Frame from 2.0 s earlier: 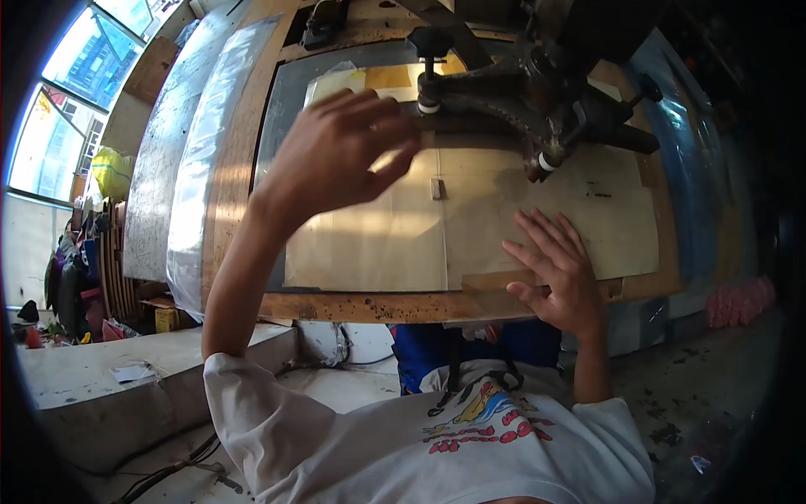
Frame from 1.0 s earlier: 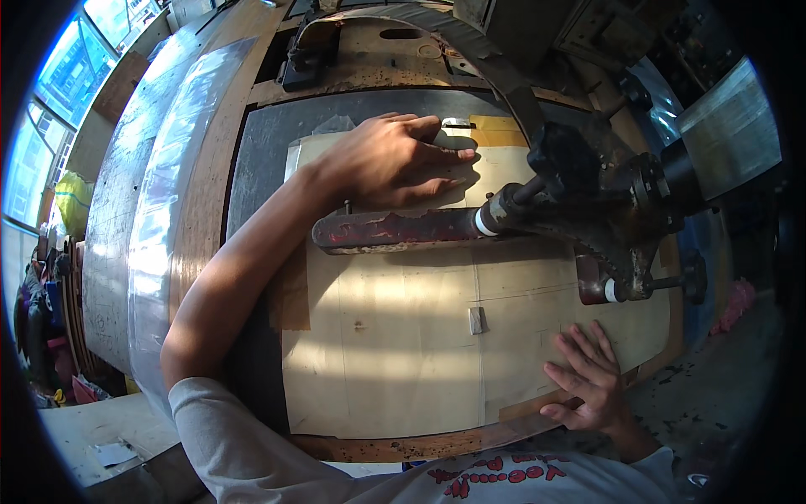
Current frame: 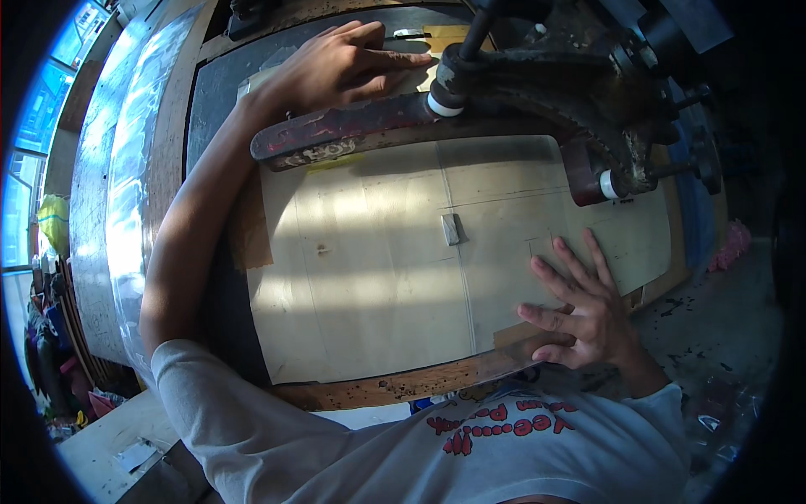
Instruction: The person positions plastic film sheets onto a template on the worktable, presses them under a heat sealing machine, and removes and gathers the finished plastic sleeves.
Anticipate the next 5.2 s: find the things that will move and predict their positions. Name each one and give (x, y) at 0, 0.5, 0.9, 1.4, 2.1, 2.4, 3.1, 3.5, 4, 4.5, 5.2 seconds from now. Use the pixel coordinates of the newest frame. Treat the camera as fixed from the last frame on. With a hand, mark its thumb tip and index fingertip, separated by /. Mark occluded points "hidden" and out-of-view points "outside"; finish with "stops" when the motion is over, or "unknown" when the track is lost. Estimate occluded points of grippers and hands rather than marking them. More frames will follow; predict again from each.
clear plastic film sleeve: (504, 239) (505, 238) (496, 236) (491, 240) (490, 230) (503, 227) (500, 221) stops
left hand: (377, 80)/(389, 61) (381, 86)/(396, 65) (380, 82)/(381, 67) (387, 85)/(395, 66) (368, 65)/(378, 47) (368, 66)/(386, 45) (333, 439)/(328, 421) (433, 337)/(421, 346) (416, 315)/(413, 329) (410, 317)/(410, 331) (409, 318)/(408, 332)
right hand: (531, 358)/(520, 310) (531, 351)/(520, 307) (533, 369)/(517, 341) (484, 354)/(468, 298) (532, 447)/(529, 428) (528, 340)/(527, 333) (523, 316)/(527, 311) stops

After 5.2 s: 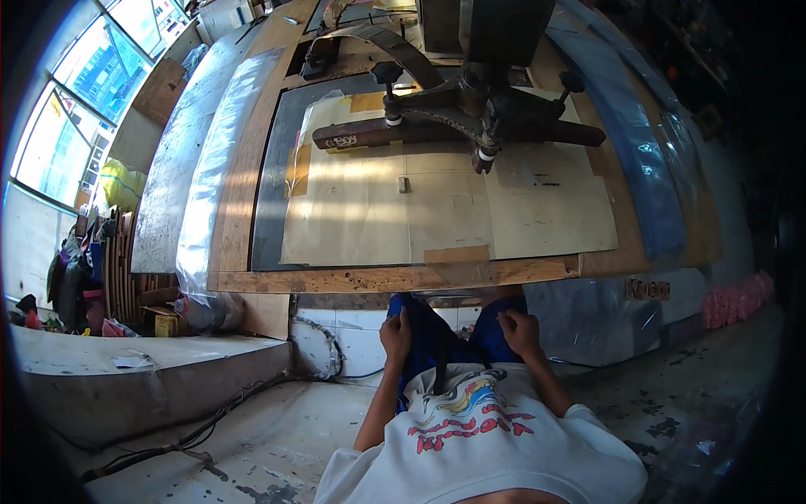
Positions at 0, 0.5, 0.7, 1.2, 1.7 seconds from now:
clear plastic film sleeve: (448, 194) (446, 216) (449, 243) (474, 297) (537, 320)
left hand: (403, 306)/(402, 322) (411, 290)/(411, 283) (432, 287)/(435, 293) (461, 339)/(463, 324) (533, 307)/(537, 299)
right hand: (501, 311)/(503, 315) (501, 295)/(506, 295) (480, 243)/(478, 227) (489, 265)/(489, 245) (555, 304)/(539, 278)

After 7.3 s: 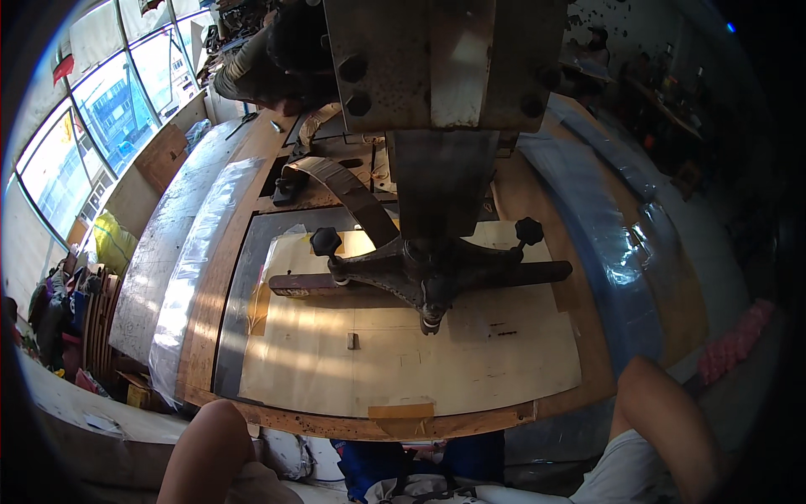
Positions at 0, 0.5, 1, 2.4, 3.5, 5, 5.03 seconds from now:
clear plastic film sleeve: hidden hidden hidden (215, 369) (282, 436) (423, 360) (423, 358)

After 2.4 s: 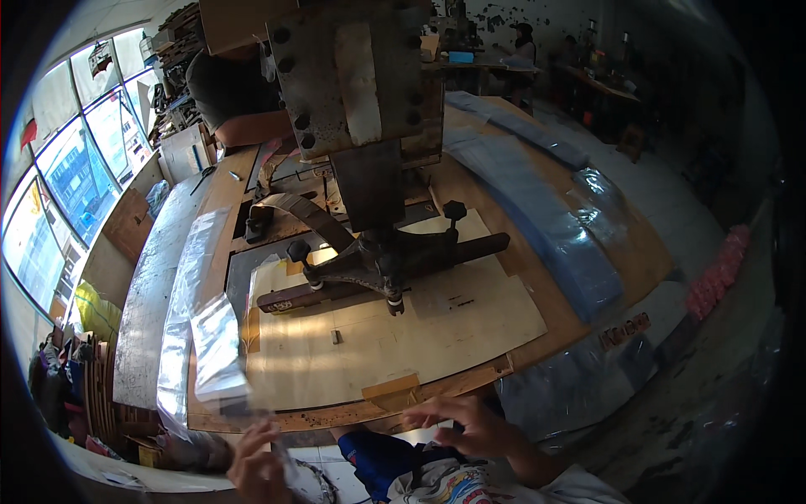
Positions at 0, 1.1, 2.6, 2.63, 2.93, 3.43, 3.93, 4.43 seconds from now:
clear plastic film sleeve: (224, 372) (293, 438) (406, 350) (405, 349) (400, 340) (402, 330) stops
left hand: (276, 448)/(269, 448) (259, 454)/(218, 424) (400, 393)/(384, 380) (400, 392)/(385, 379) (403, 386)/(387, 374) (408, 380)/(398, 367) (402, 386)/(393, 373) (398, 393)/(388, 382)
right hand: (432, 430)/(412, 403) (461, 426)/(453, 407) (394, 369)/(395, 330) (394, 362)/(396, 324) (391, 392)/(386, 346) (390, 390)/(391, 346) (388, 387)/(385, 347) (378, 374)/(375, 336)

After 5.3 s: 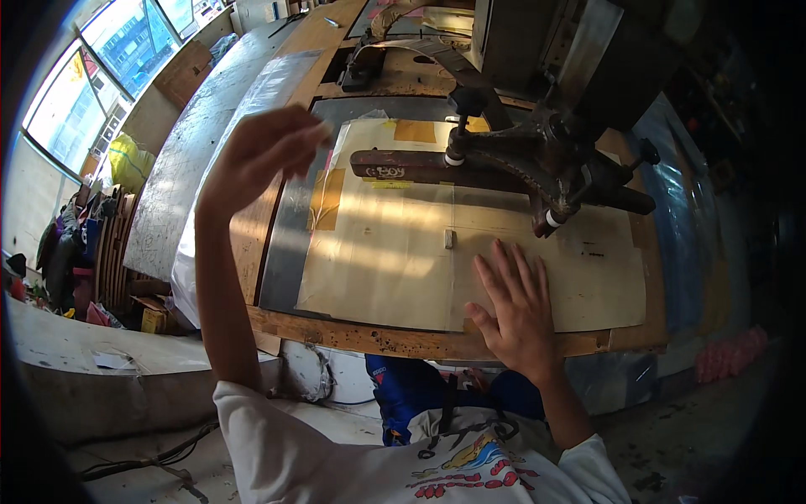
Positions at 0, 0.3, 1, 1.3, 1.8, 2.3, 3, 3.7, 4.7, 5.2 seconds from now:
clear plastic film sleeve: (499, 252) (494, 260) (515, 274) (507, 272) (503, 271) (499, 273) (502, 269) (496, 264) stops
left hand: (315, 130)/(321, 148) (422, 149)/(441, 143) (441, 154)/(459, 131) (438, 150)/(460, 124) (437, 148)/(451, 123) (437, 146)/(445, 127) (437, 146)/(451, 126) (437, 146)/(449, 127) (431, 148)/(431, 139) (430, 143)/(431, 134)
right hand: (470, 303)/(484, 254) (487, 304)/(487, 281) (509, 334)/(511, 311) (493, 340)/(497, 302) (488, 345)/(489, 306) (486, 346)/(485, 304) (490, 348)/(490, 310) (460, 334)/(450, 297) (458, 318)/(464, 267) (459, 319)/(459, 272)

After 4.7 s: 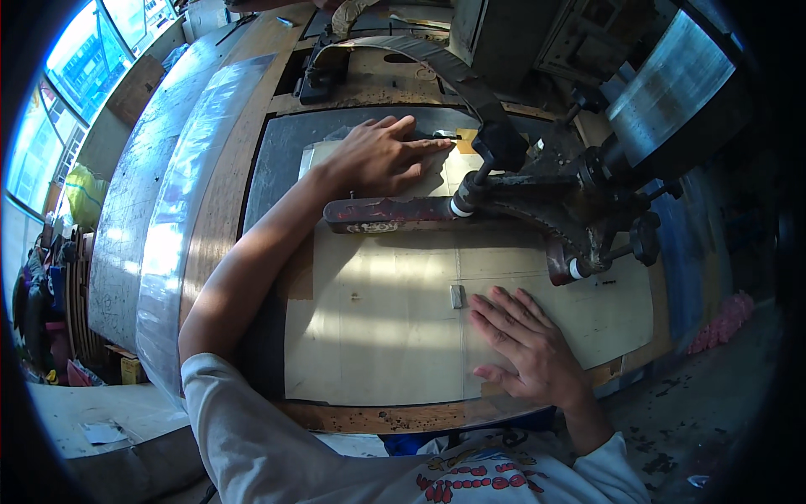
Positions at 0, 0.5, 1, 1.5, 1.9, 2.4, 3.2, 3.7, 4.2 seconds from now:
left hand: (421, 165)/(418, 152) (418, 158)/(418, 145) (421, 159)/(419, 144) (409, 150)/(431, 131) (410, 142)/(424, 136) outside/(255, 500) (440, 382)/(455, 376) (443, 386)/(449, 379) (437, 376)/(446, 372)
right hand: (474, 370)/(475, 310) (475, 370)/(469, 318) (484, 372)/(475, 335) (479, 382)/(469, 361) (530, 473)/(522, 464) (502, 349)/(507, 332) unknown

